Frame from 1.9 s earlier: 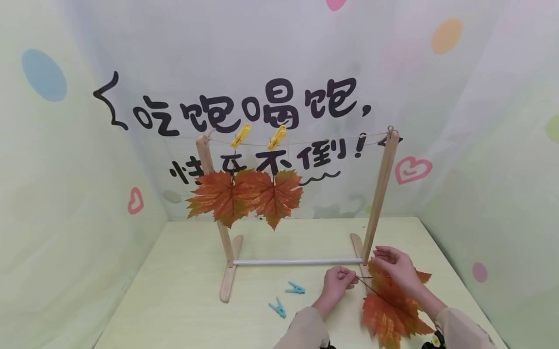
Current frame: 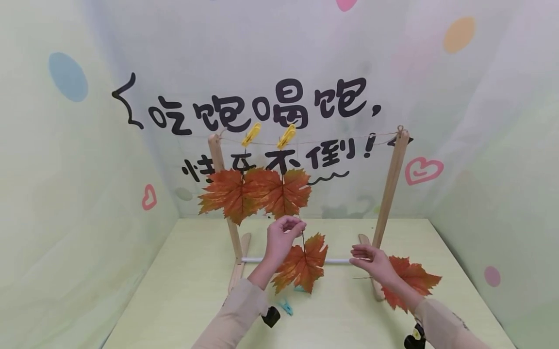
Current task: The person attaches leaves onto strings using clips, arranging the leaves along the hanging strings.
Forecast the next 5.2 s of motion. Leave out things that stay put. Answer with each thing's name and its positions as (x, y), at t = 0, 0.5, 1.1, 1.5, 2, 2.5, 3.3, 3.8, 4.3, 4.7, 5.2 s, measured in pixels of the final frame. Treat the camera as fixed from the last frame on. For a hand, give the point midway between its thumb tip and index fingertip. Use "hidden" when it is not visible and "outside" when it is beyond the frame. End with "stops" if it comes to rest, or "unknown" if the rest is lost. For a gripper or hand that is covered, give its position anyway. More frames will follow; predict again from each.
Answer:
red-orange maple leaf: (302, 265) (282, 260) (275, 259) (268, 263) (265, 268) (269, 266) (290, 260) (298, 247) (320, 217) (325, 224) (323, 227)
blue clothespin: (300, 289) (300, 289) (300, 289) (303, 287) (302, 286) (302, 285) (329, 257) (340, 233) (350, 206) (355, 195) (355, 179)
left hand: (294, 222) (276, 219) (267, 222) (262, 223) (261, 230) (262, 233) (280, 222) (295, 209) (303, 182) (308, 174) (313, 172)
right hand: (341, 253) (320, 267) (301, 280) (293, 282) (288, 285) (288, 285) (316, 256) (327, 232) (339, 207) (343, 195) (344, 180)

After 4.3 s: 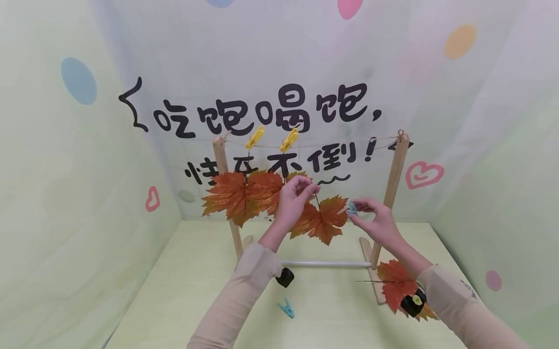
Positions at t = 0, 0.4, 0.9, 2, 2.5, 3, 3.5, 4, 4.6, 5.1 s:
red-orange maple leaf: (321, 219) (327, 226) (325, 229) (326, 203) (326, 200) (325, 200) (321, 194) (320, 194) (316, 201) (314, 198)
blue clothespin: (351, 208) (356, 198) (356, 181) (348, 155) (339, 143) (334, 137) (328, 140) stops
left hand: (305, 185) (310, 176) (315, 175) (320, 158) (315, 151) (313, 150) (312, 150) (311, 150) (311, 156) (298, 169)
right hand: (340, 209) (345, 197) (345, 182) (340, 150) (336, 137) (330, 131) (324, 133) (324, 133) (337, 140) (351, 180)

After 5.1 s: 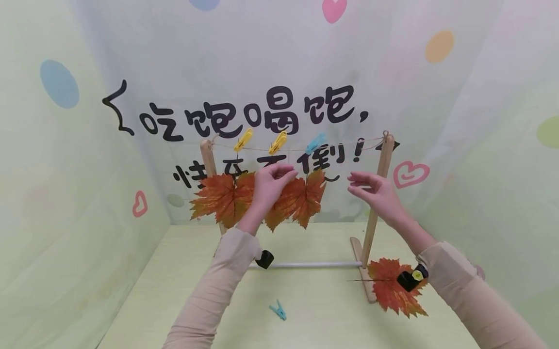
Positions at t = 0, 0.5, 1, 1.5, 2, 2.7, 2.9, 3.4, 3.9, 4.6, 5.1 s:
red-orange maple leaf: (396, 286) (396, 286) (396, 286) (396, 286) (396, 286) (395, 280) (395, 280) (394, 288) (382, 292) stops
blue clothespin: (278, 310) (278, 310) (278, 310) (278, 310) (278, 310) (278, 310) (278, 310) (278, 310) (279, 310) (277, 309) (281, 297)
left hand: (287, 170) (272, 191) (258, 223) (254, 254) (258, 280) (259, 291) (260, 293) (259, 297) (265, 301) (266, 302) (270, 290)
right hand: (339, 180) (352, 223) (356, 249) (354, 269) (351, 276) (347, 280) (346, 280) (343, 276) (335, 274) stops

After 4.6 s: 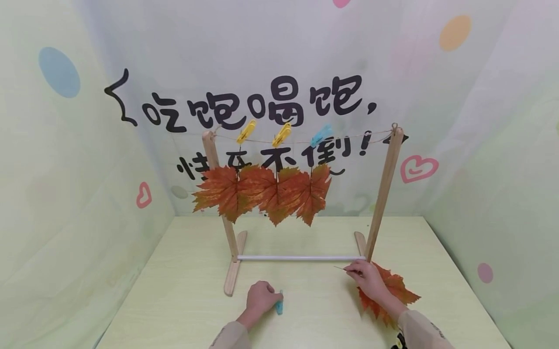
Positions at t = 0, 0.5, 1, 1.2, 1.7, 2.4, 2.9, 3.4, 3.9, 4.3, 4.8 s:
red-orange maple leaf: (387, 294) (386, 293) (380, 294) (376, 291) (373, 281) (357, 253) (350, 235) (350, 223) (356, 213) (357, 206) (356, 193)
blue clothespin: (279, 303) (284, 292) (293, 261) (298, 249) (316, 224) (328, 187) (338, 164) (350, 147) (349, 133) stops
left hand: (268, 295) (272, 283) (283, 258) (288, 246) (304, 221) (316, 186) (327, 161) (338, 144) (337, 130) stops
right hand: (336, 271) (336, 269) (335, 261) (335, 255) (338, 239) (341, 208) (341, 190) (343, 179) (343, 168) (344, 163) (345, 155)

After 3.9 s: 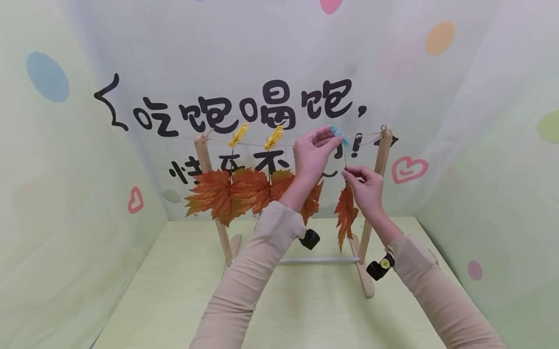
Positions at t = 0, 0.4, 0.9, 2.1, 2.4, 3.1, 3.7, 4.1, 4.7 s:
red-orange maple leaf: (347, 214) (348, 207) (347, 194) (342, 186) (342, 187) (342, 188) (339, 194) (336, 190) (336, 190)
left hand: (328, 133) (326, 132) (325, 132) (323, 133) (323, 135) (322, 135) (318, 143) (302, 161) (271, 189)
right hand: (335, 170) (336, 165) (336, 157) (333, 153) (333, 152) (333, 154) (338, 157) (347, 169) (364, 193)

